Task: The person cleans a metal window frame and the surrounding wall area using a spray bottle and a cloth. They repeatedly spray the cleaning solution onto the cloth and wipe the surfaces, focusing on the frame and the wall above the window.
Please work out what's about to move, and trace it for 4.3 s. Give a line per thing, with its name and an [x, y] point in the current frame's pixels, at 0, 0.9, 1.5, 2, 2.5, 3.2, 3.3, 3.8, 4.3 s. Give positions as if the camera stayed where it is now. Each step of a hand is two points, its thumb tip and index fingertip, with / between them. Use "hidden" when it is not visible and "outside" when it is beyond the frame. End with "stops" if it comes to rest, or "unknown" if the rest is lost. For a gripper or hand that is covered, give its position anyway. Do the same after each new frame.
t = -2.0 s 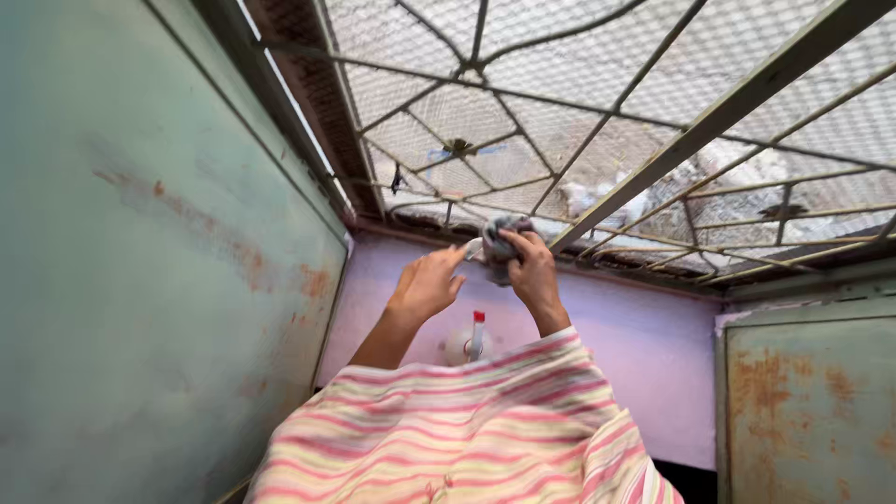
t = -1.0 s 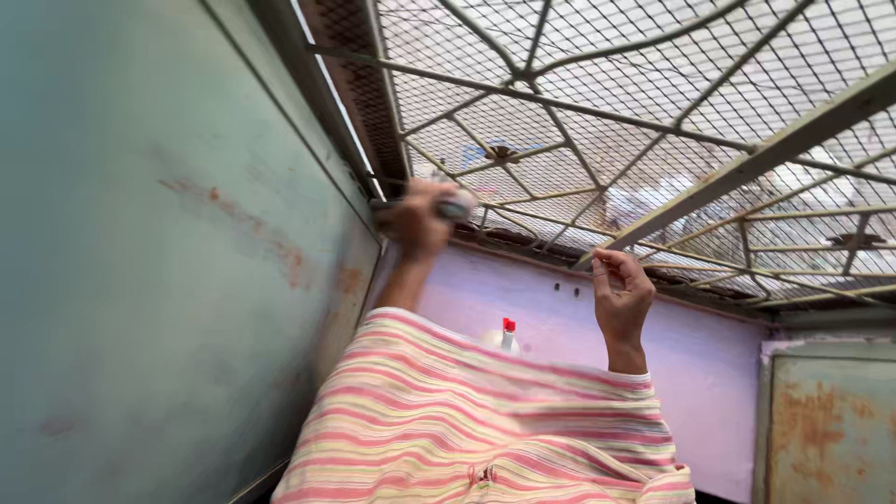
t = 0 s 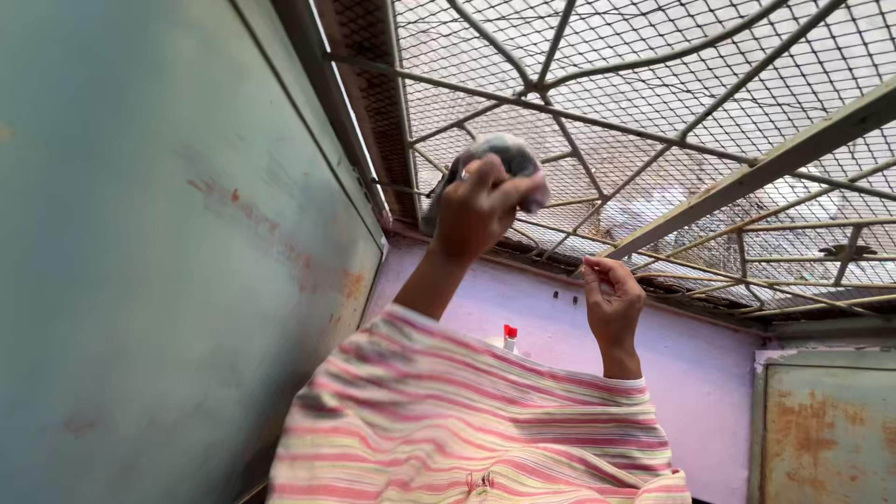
checkered cloth: [496, 165] [417, 187] [415, 150] [535, 259] [637, 192] [595, 180] [558, 166] [526, 224] [489, 236]
left hand: [512, 193]/[529, 183] [418, 180]/[415, 168] [421, 169]/[423, 162] [519, 256]/[526, 235] [516, 227]/[521, 198] [489, 221]/[494, 196] [474, 219]/[479, 195] [476, 258]/[483, 229] [476, 281]/[470, 250]
right hand: [587, 269]/[589, 261] [598, 284]/[599, 276] [593, 286]/[595, 277] [530, 305]/[557, 259] [608, 214]/[654, 185] [575, 222]/[597, 192] [541, 212]/[549, 180] [517, 248]/[508, 231] [498, 253]/[487, 233]

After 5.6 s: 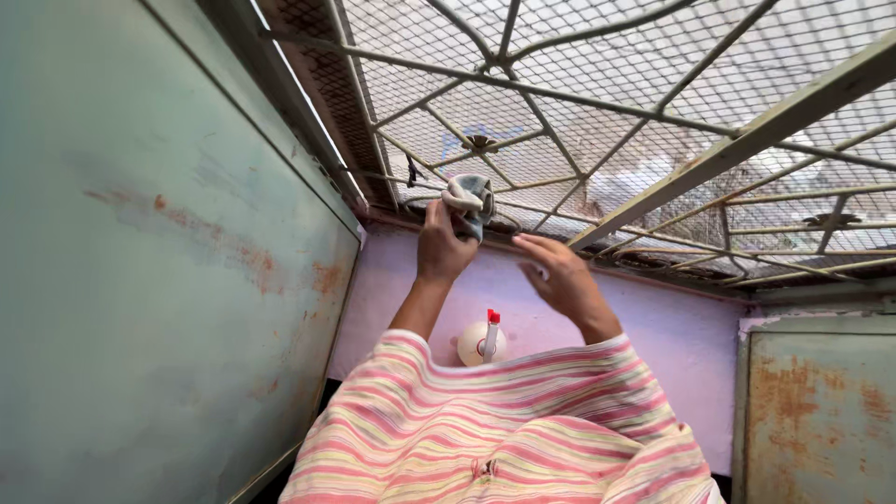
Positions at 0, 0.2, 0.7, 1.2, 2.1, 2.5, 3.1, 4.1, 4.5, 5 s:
checkered cloth: [469, 203] [474, 210] [474, 234] [462, 227] [469, 250] [511, 250] [495, 256] [560, 235] [573, 260] [594, 253]
left hand: [472, 224]/[454, 199] [476, 215]/[461, 201] [472, 234]/[459, 230] [455, 223]/[448, 215] [445, 233]/[439, 227] [501, 222]/[496, 228] [465, 229]/[465, 246] [543, 244]/[536, 255] [544, 237]/[546, 232] [525, 233]/[527, 219]
right hand: [518, 266]/[514, 238] [543, 259]/[542, 234] [583, 258]/[582, 236] [561, 263]/[560, 240] [557, 256]/[556, 234] [555, 271]/[556, 249] [568, 278]/[567, 264] [554, 243]/[562, 241] [576, 253]/[585, 248] [610, 260]/[626, 244]

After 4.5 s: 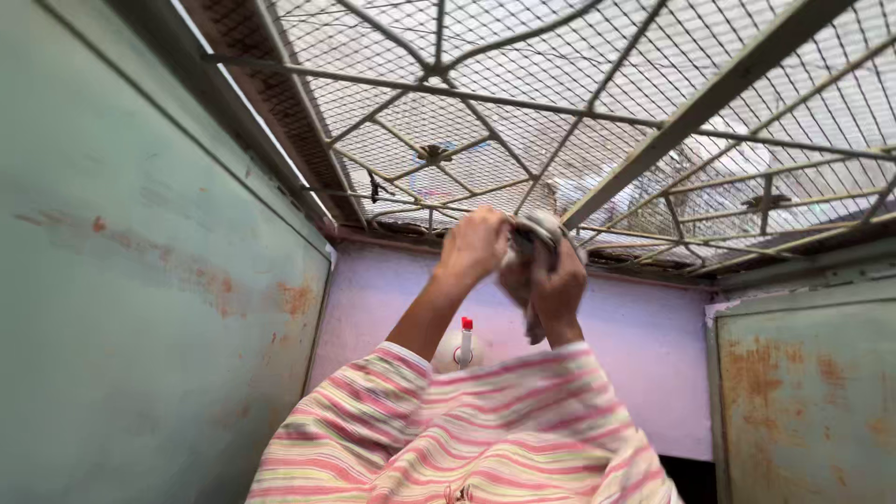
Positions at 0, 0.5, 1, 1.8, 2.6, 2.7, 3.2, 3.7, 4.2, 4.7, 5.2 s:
checkered cloth: [532, 249] [553, 241] [605, 224] [613, 202] [634, 232] [599, 225] [604, 249] [646, 258] [654, 257] [761, 229] [759, 173]
left hand: [503, 229]/[505, 225] [485, 228]/[486, 214] [479, 238]/[484, 204] [475, 232]/[487, 206] [476, 226]/[487, 197] [476, 227]/[488, 197] [474, 227]/[488, 195] [470, 229]/[488, 195] [465, 231]/[474, 193] [473, 222]/[481, 204] [482, 223]/[483, 197]
right hand: [535, 242]/[543, 237] [569, 246]/[581, 229] [579, 223]/[602, 206] [608, 199]/[626, 185] [618, 239]/[642, 226] [604, 237]/[622, 222] [624, 244]/[636, 231] [657, 238]/[669, 232] [689, 242]/[704, 232] [772, 215]/[779, 208] [719, 170]/[770, 162]

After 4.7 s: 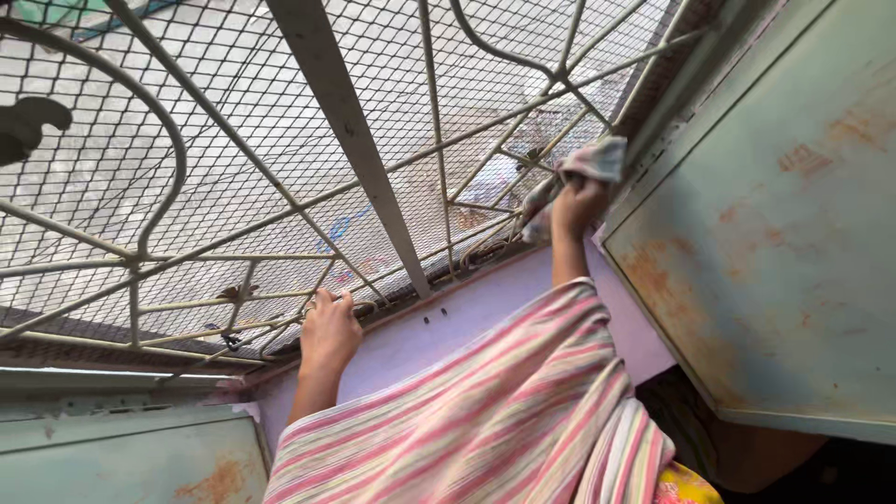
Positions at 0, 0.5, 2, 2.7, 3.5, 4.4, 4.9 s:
checkered cloth: [577, 175] [515, 152] [548, 93] [556, 124] [594, 197] [501, 264] [485, 260]
right hand: [576, 160]/[576, 152] [487, 166]/[517, 140] [511, 136]/[524, 109] [534, 117]/[563, 87] [584, 203]/[590, 182] [503, 252]/[517, 229] [465, 271]/[470, 255]

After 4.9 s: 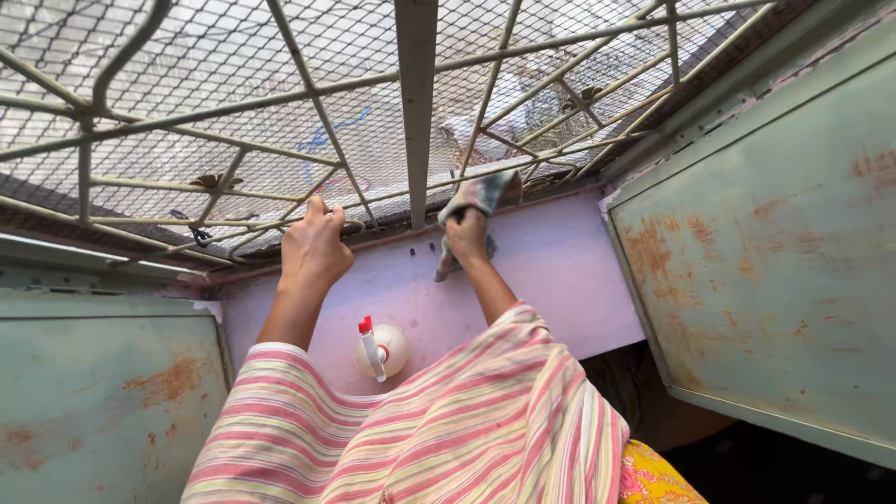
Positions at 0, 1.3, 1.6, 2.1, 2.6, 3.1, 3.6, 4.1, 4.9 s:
checkered cloth: [476, 207] [533, 188] [534, 184] [523, 205] [514, 216] [494, 224] [401, 244] [405, 267] [488, 300]
left hand: [333, 243]/[339, 211] [329, 238]/[331, 201] [327, 237]/[331, 202] [333, 235]/[335, 201] [334, 243]/[337, 206] [341, 250]/[338, 212] [327, 249]/[330, 208] [333, 255]/[329, 209] [456, 295]/[446, 266]
right hand: [453, 215]/[462, 199] [517, 200]/[531, 186] [529, 174]/[546, 161] [536, 185]/[537, 180] [548, 198]/[546, 193] [491, 226]/[500, 208] [398, 239]/[409, 221] [428, 256]/[425, 244] [524, 325]/[505, 264]

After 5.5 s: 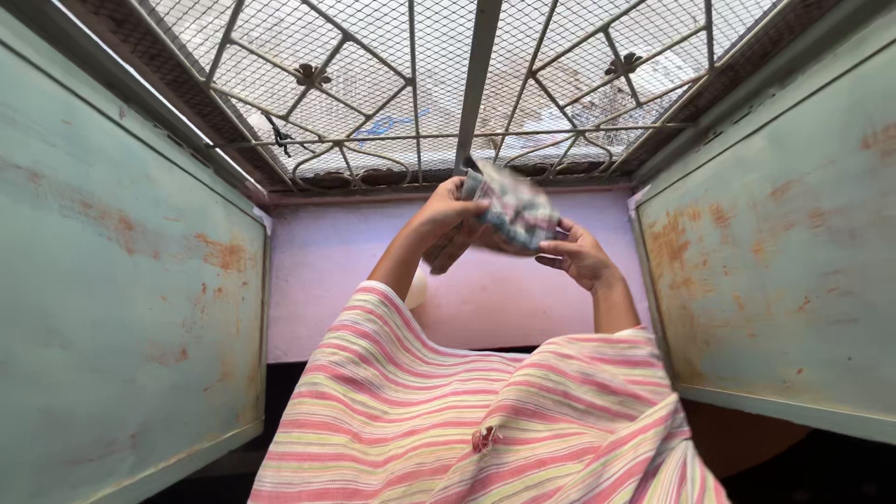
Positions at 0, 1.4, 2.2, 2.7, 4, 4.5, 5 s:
checkered cloth: [504, 213] [559, 218] [551, 242] [557, 236] [498, 258] [498, 245] [504, 220]
left hand: [490, 201]/[484, 182] [524, 187]/[531, 178] [517, 242]/[522, 228] [515, 223]/[522, 223] [483, 315]/[480, 290] [483, 249]/[481, 259] [503, 201]/[508, 206]
right hand: [547, 239]/[539, 216] [616, 215]/[615, 193] [602, 240]/[599, 230] [597, 244]/[595, 232] [528, 275]/[543, 260] [502, 293]/[494, 266] [535, 272]/[537, 262]

